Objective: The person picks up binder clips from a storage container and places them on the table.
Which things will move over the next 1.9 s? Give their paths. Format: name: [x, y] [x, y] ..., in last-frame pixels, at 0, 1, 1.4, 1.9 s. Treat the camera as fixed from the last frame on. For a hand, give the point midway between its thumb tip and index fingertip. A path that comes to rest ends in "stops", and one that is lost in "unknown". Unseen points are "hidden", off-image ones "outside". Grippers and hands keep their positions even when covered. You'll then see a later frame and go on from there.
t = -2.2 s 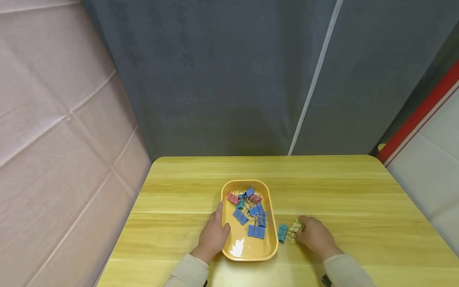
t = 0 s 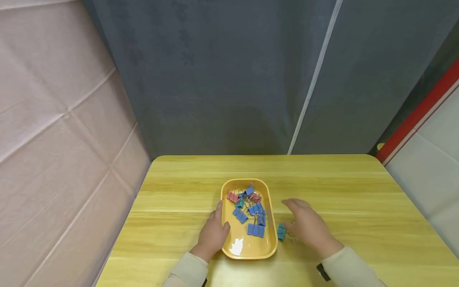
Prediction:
right hand: [284, 213] [257, 212] [250, 213] [242, 212]

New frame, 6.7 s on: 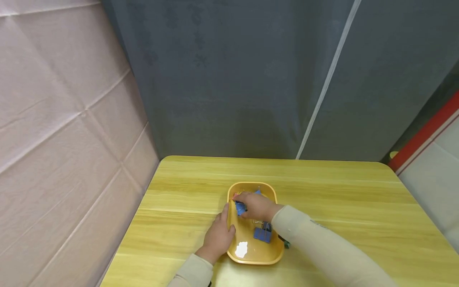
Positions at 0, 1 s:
blue binder clip: [241, 208] [250, 201]
right hand: [237, 209] [248, 202]

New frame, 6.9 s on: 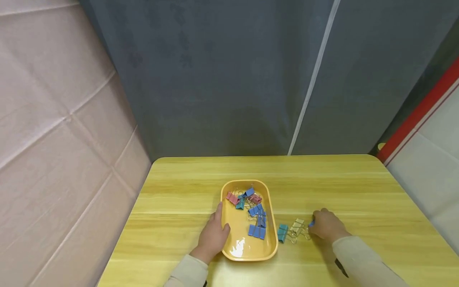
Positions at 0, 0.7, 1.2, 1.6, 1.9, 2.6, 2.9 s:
right hand: [315, 227] [316, 219] [315, 207] [308, 204] [301, 205] [281, 211] [271, 216]

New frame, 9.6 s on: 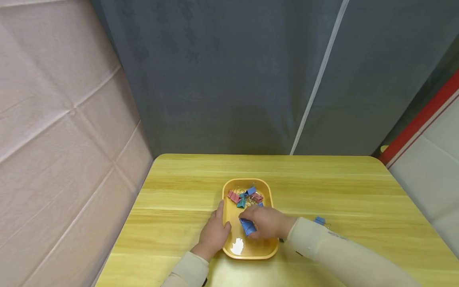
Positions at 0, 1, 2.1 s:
large blue binder clip: [248, 226] [260, 215] [278, 207]
right hand: [244, 229] [255, 215] [273, 208]

